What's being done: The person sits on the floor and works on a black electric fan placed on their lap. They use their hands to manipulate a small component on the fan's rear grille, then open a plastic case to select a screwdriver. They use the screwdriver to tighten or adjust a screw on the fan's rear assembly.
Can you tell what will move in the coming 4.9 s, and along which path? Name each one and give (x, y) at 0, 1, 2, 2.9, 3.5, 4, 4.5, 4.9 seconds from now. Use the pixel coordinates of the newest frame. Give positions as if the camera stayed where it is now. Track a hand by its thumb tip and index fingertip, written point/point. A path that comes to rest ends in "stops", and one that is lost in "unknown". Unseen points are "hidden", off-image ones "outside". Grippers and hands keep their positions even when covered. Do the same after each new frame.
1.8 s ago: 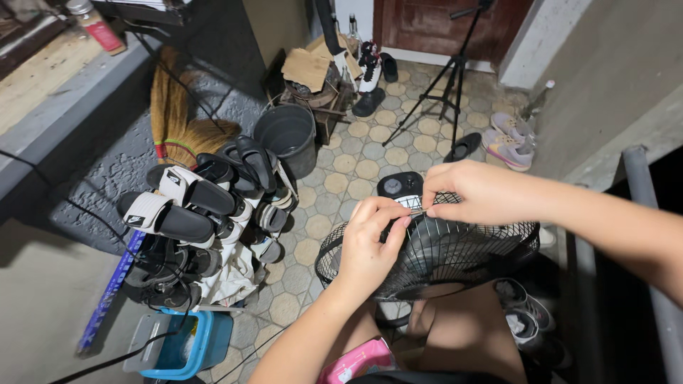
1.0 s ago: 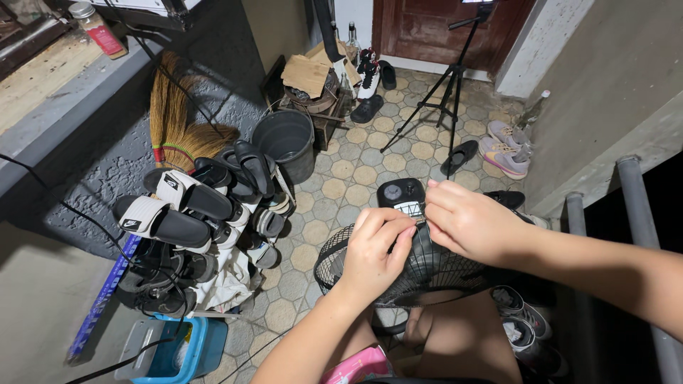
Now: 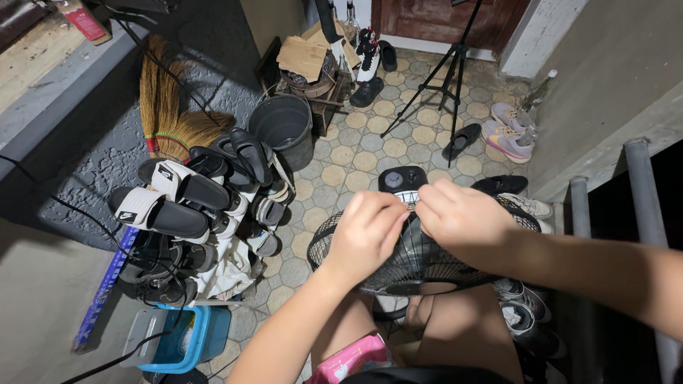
left hand: (405, 217)/(402, 208) (379, 215)/(375, 202) (400, 215)/(397, 207) (390, 214)/(385, 206) (398, 216)/(396, 210) (397, 216)/(394, 209) (392, 216)/(387, 204) (384, 206)/(382, 203)
right hand: (424, 224)/(427, 216) (496, 199)/(490, 183) (416, 211)/(407, 197) (417, 211)/(418, 203) (423, 216)/(421, 206) (426, 216)/(425, 203) (413, 211)/(411, 203) (413, 205)/(412, 193)

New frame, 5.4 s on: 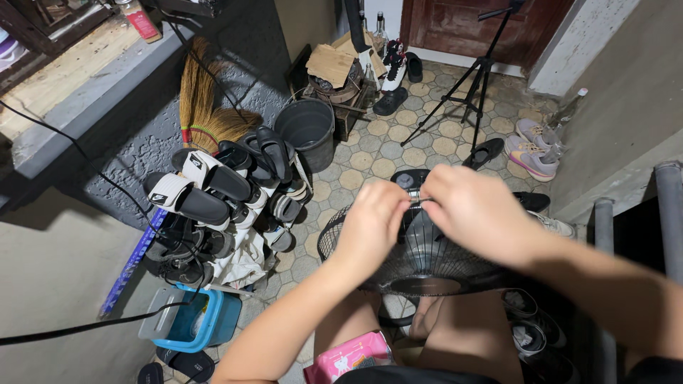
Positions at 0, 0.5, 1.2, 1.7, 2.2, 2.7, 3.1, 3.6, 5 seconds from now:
left hand: (406, 205)/(404, 197) (404, 204)/(402, 200) (414, 215)/(410, 206) (405, 209)/(405, 205) (404, 222)/(402, 206) (392, 208)/(390, 200) (399, 215)/(396, 209) (422, 211)/(420, 197) (406, 201)/(409, 192)
right hand: (431, 209)/(431, 199) (426, 209)/(430, 202) (433, 216)/(434, 211) (432, 210)/(428, 192) (415, 214)/(416, 201) (414, 207)/(413, 205) (419, 215)/(420, 206) (446, 209)/(433, 198) (434, 205)/(430, 193)

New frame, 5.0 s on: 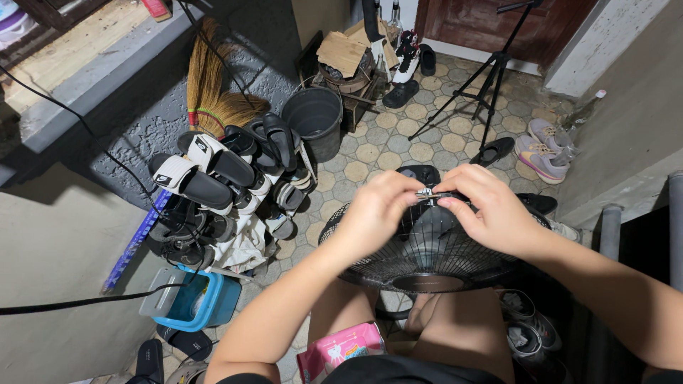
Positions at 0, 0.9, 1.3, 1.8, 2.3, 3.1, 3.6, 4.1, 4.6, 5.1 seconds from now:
left hand: (414, 199)/(418, 190) (408, 206)/(411, 192) (412, 200)/(411, 192) (423, 208)/(428, 191) (427, 204)/(428, 193) (426, 218)/(422, 198) (425, 226)/(423, 206) (425, 221)/(424, 207) (413, 207)/(410, 198) (410, 202)/(410, 190)
right hand: (443, 205)/(440, 192) (440, 205)/(435, 194) (436, 202)/(439, 196) (433, 200)/(435, 192) (453, 204)/(449, 188) (444, 222)/(446, 204) (443, 230)/(443, 214) (440, 224)/(443, 207) (432, 209)/(425, 194) (423, 203)/(421, 192)

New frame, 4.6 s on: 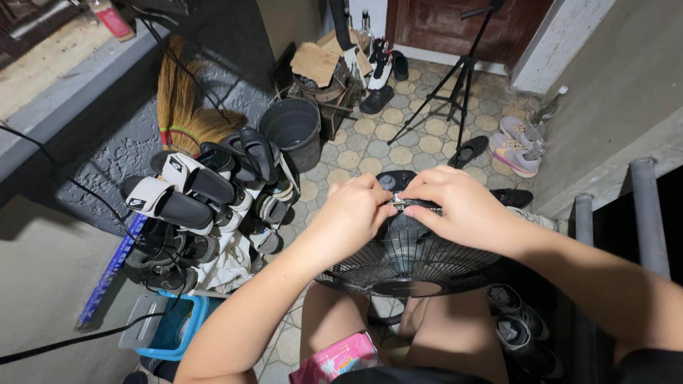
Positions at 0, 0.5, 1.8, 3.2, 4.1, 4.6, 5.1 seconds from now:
black electric fan: (410, 246) (412, 241) (409, 248) (403, 242) (409, 237) (398, 237) (407, 256)
left hand: (391, 213)/(388, 204) (388, 207)/(387, 196) (399, 203)/(397, 194) (384, 205)/(381, 190) (394, 199)/(387, 186) (389, 191)/(382, 181) (347, 227)/(339, 208)
right hand: (410, 214)/(402, 199) (400, 208)/(398, 197) (411, 202)/(409, 195) (398, 205)/(399, 192) (405, 199)/(408, 193) (396, 189)/(396, 179) (354, 221)/(351, 212)

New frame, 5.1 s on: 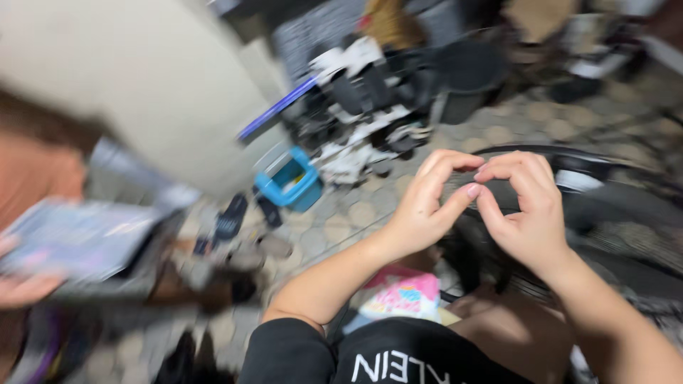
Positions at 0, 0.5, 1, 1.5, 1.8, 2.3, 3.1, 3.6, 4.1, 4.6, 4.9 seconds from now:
clear plastic tool case: (80, 240) (200, 230) (236, 269) (369, 261) (407, 278) (414, 273) (417, 277) (403, 276) stops
left hand: (473, 191)/(473, 169) (260, 284)/(243, 248) (285, 292)/(265, 260) (357, 275)/(333, 239) (382, 271)/(382, 242) (383, 274)/(384, 244) (394, 300)/(409, 259) (401, 269)/(397, 248) (398, 260)/(396, 241) (363, 282)/(373, 268) (362, 283)/(365, 271)
right hand: (481, 188)/(487, 178) (291, 228)/(285, 197) (317, 258)/(297, 237) (411, 265)/(394, 235) (439, 264)/(424, 244) (427, 290)/(438, 259) (433, 255)/(424, 247) (433, 253)/(421, 252) (447, 244)/(418, 249) (415, 277)/(435, 242) (413, 298)/(443, 248)

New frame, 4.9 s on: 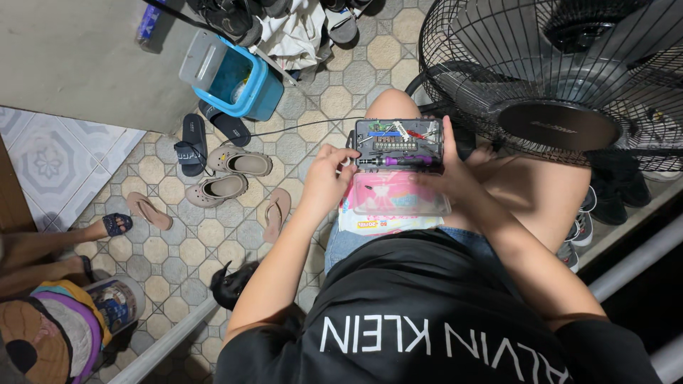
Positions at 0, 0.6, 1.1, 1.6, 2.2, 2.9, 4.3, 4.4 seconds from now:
clear plastic tool case: (398, 150) (396, 153) (395, 153) (394, 152) (395, 154) (406, 149) (322, 139) (325, 137)
purple screwdriver: (395, 161) (398, 163) (397, 163) (335, 161) (330, 171) hidden hidden hidden
stool topped with round fabric mats: (45, 339) (45, 339) (45, 339) (45, 339) (45, 339) (45, 339) (248, 164) (257, 149)
left hand: (355, 169)/(357, 155) (360, 165)/(357, 160) (376, 163)/(375, 158) (310, 125)/(324, 130) (340, 131)/(352, 126) (346, 155)/(353, 150) (272, 193)/(257, 200) (280, 177)/(261, 185)
right hand: (413, 179)/(449, 118) (410, 183)/(446, 121) (409, 185)/(445, 121) (427, 159)/(440, 123) (431, 196)/(441, 128) (423, 152)/(437, 119) (333, 131)/(335, 105) (340, 130)/(341, 104)

